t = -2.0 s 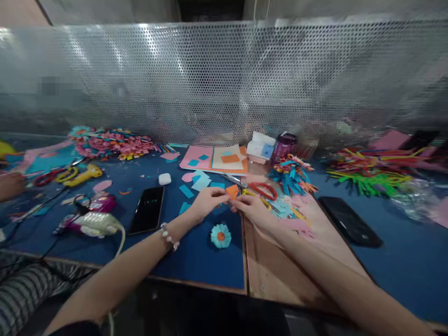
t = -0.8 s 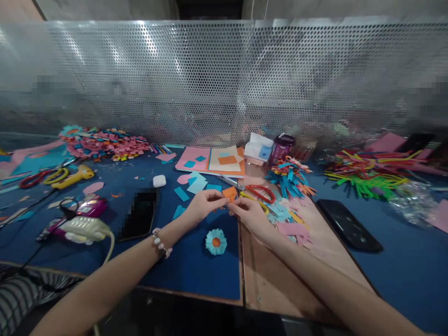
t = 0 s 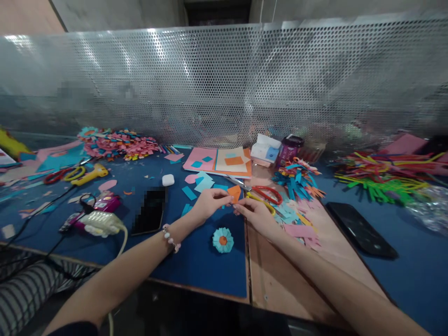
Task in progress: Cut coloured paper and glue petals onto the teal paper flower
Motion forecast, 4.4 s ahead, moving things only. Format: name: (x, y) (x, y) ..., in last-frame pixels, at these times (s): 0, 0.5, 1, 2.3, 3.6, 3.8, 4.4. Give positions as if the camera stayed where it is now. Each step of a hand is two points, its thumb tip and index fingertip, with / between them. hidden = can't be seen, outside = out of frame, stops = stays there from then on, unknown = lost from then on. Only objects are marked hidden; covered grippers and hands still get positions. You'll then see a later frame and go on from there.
left hand: (233, 198)/(232, 202) (234, 202)/(234, 205) (235, 203)/(234, 207) (234, 207)/(233, 208) (230, 202)/(229, 204) stops

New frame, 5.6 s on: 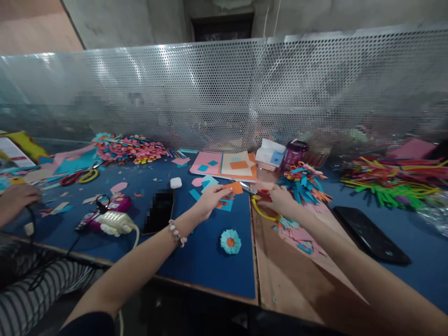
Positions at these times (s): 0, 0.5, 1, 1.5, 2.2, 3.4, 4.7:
scissors with red and yellow handles: (258, 195) (260, 193) (260, 194) (261, 197) (252, 210) (252, 210) (256, 203)
orange paper piece: (234, 189) (231, 184) (223, 178) (220, 173) (225, 178) (226, 180) (225, 181)
left hand: (233, 189)/(233, 192) (229, 188)/(229, 189) (224, 182)/(223, 181) (220, 176)/(218, 177) (227, 182)/(228, 180) (230, 185)/(229, 186) (230, 186)/(226, 183)

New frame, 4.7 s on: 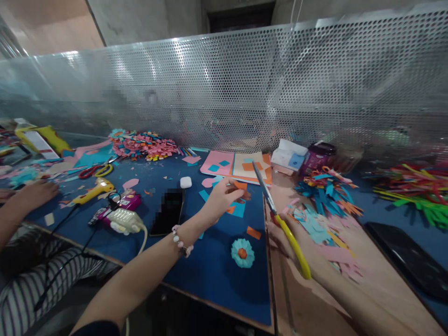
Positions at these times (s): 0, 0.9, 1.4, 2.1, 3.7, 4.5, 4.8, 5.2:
scissors with red and yellow handles: (275, 215) (271, 223) (271, 225) (271, 224) hidden (280, 208) (274, 206) (277, 207)
orange paper piece: (240, 187) (241, 189) (240, 190) (241, 191) (235, 198) (231, 201) (232, 201) (233, 208)
left hand: (245, 192)/(241, 189) (243, 187)/(243, 189) (242, 188)/(241, 190) (241, 188)/(242, 190) (237, 199)/(238, 201) (229, 220)/(229, 216) (234, 208)/(231, 209) (235, 210)/(232, 210)
right hand: (264, 222)/(271, 226) (265, 228)/(274, 238) (265, 229)/(271, 238) (264, 229)/(275, 241) unknown

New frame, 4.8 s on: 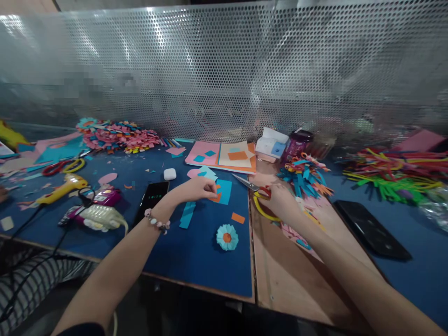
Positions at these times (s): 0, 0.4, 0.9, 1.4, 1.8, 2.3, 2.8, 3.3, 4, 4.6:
left hand: (218, 196)/(216, 197) (220, 198)/(218, 198) (219, 193)/(216, 194) (217, 191)/(215, 192) (216, 185)/(213, 187) (220, 191)/(221, 192) (220, 191)/(222, 191) (220, 180)/(218, 186) (221, 183)/(221, 182) (222, 183)/(221, 182)
right hand: (261, 197)/(267, 195) (258, 205)/(243, 198) (264, 218)/(255, 215) (216, 200)/(220, 198) (224, 193)/(222, 193) (224, 191)/(223, 186) (224, 189)/(223, 191) (226, 190)/(221, 191) (227, 186)/(226, 184) (226, 185)/(226, 183)

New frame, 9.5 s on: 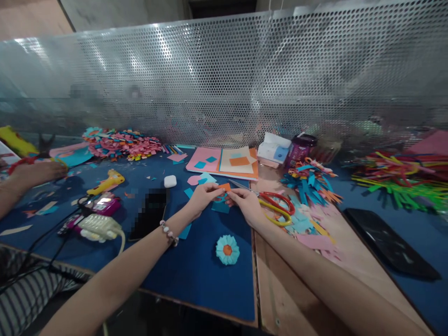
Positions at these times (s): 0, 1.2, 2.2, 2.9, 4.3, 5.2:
scissors with red and yellow handles: (265, 201) (265, 201) (265, 201) (261, 198) (241, 186) (269, 213)
orange paper piece: (225, 189) (224, 188) (225, 187) (222, 184) (247, 221) (225, 178)
left hand: (226, 190)/(225, 191) (226, 190)/(226, 191) (226, 189)/(225, 190) (223, 185)/(223, 186) (244, 223)/(245, 220) (224, 181)/(220, 181)
right hand: (229, 192)/(226, 193) (229, 191)/(226, 193) (226, 191)/(225, 193) (269, 205)/(276, 203) (243, 209)/(247, 185) (264, 222)/(266, 225)

